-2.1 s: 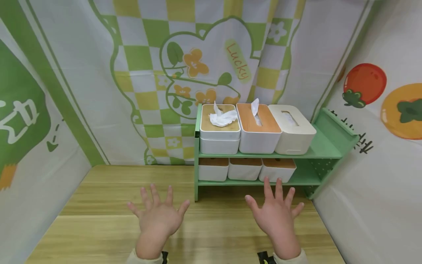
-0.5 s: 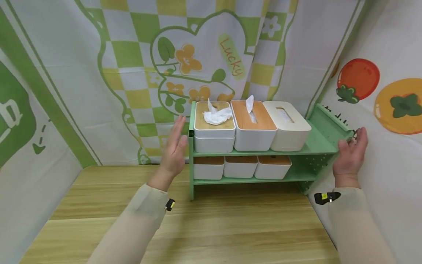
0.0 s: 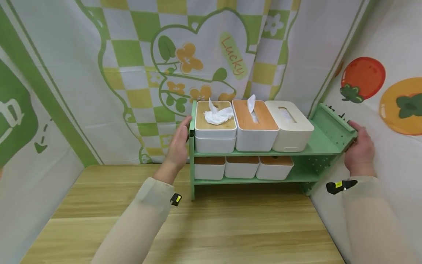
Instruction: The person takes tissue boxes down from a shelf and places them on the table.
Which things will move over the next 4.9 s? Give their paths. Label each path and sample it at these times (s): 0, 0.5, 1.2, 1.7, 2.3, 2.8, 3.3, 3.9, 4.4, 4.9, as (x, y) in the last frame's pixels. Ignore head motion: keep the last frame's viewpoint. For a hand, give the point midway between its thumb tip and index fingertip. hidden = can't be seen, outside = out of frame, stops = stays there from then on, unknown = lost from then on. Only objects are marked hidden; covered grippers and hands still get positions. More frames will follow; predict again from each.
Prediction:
green two-tier shelf: (266, 154) (265, 154) (265, 154) (264, 154) (261, 154) (257, 155) (252, 155) (246, 156) (241, 156) (234, 157)
cream tissue box: (289, 126) (289, 126) (289, 126) (288, 126) (285, 126) (281, 126) (277, 127) (271, 127) (265, 128) (258, 128)
left hand: (183, 123) (187, 121) (189, 119) (188, 120) (185, 120) (181, 120) (175, 121) (168, 121) (160, 121) (151, 121)
right hand: (343, 124) (331, 129) (338, 121) (337, 122) (334, 122) (332, 122) (327, 123) (322, 123) (317, 123) (310, 123)

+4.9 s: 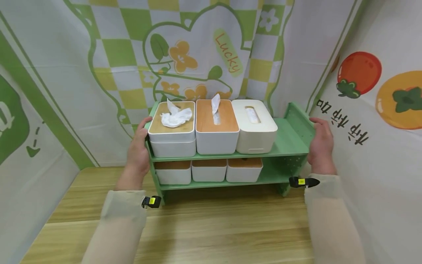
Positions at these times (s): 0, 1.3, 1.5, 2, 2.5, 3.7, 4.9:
green two-tier shelf: (231, 156) (210, 157) (208, 157) (201, 157) (197, 158) stops
cream tissue box: (255, 126) (235, 127) (234, 127) (226, 126) (223, 127) stops
left hand: (145, 122) (122, 123) (119, 123) (110, 124) (107, 124) stops
right hand: (307, 121) (289, 120) (287, 120) (279, 120) stops

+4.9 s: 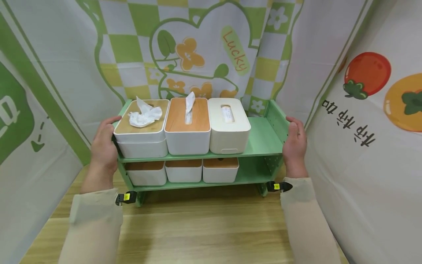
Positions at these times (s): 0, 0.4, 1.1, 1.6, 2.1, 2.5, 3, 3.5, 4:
cream tissue box: (229, 125) (229, 125) (229, 126) (230, 126) (231, 127) (235, 130) (239, 132) (241, 134) (243, 136)
right hand: (283, 120) (285, 119) (241, 126) (226, 132) (226, 133) (230, 136) (234, 139) (236, 141) (238, 143)

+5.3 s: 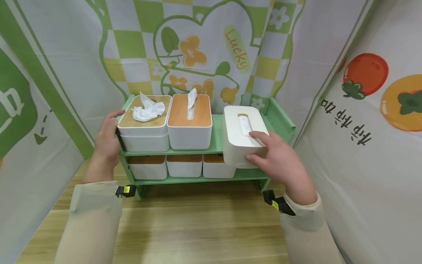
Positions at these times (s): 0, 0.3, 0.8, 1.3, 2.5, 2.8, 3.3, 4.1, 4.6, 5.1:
cream tissue box: (246, 136) (246, 136) (246, 137) (247, 137) (250, 139) (249, 141) (256, 146) (277, 168) (288, 179) (294, 188)
right hand: (242, 144) (250, 136) (260, 140) (258, 138) (258, 139) (258, 143) (267, 150) (289, 174) (300, 185) (304, 192)

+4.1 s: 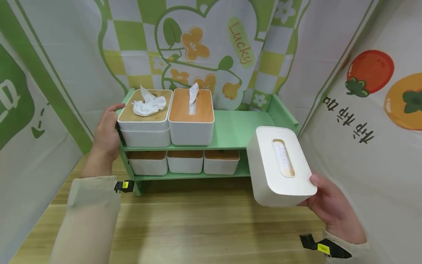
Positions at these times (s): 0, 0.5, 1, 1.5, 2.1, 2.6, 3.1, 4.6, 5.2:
cream tissue box: (280, 166) (290, 177) (296, 186) (298, 189) (298, 193) (297, 197) (294, 205) (296, 211) (297, 211)
right hand: (292, 171) (303, 183) (306, 190) (308, 193) (307, 196) (305, 201) (302, 205) (302, 213) (307, 212)

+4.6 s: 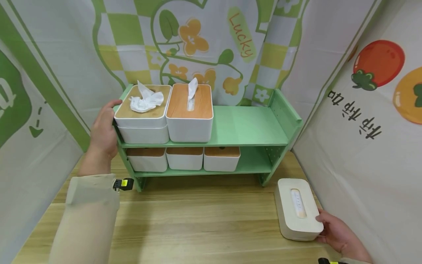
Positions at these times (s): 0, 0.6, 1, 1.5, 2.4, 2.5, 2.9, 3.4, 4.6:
cream tissue box: (298, 209) (299, 209) (299, 208) (298, 208) (300, 205) (300, 205) (303, 202) (307, 199) (313, 195)
right hand: (305, 211) (309, 210) (309, 202) (295, 206) (288, 211) (287, 211) (290, 208) (295, 204) (302, 199)

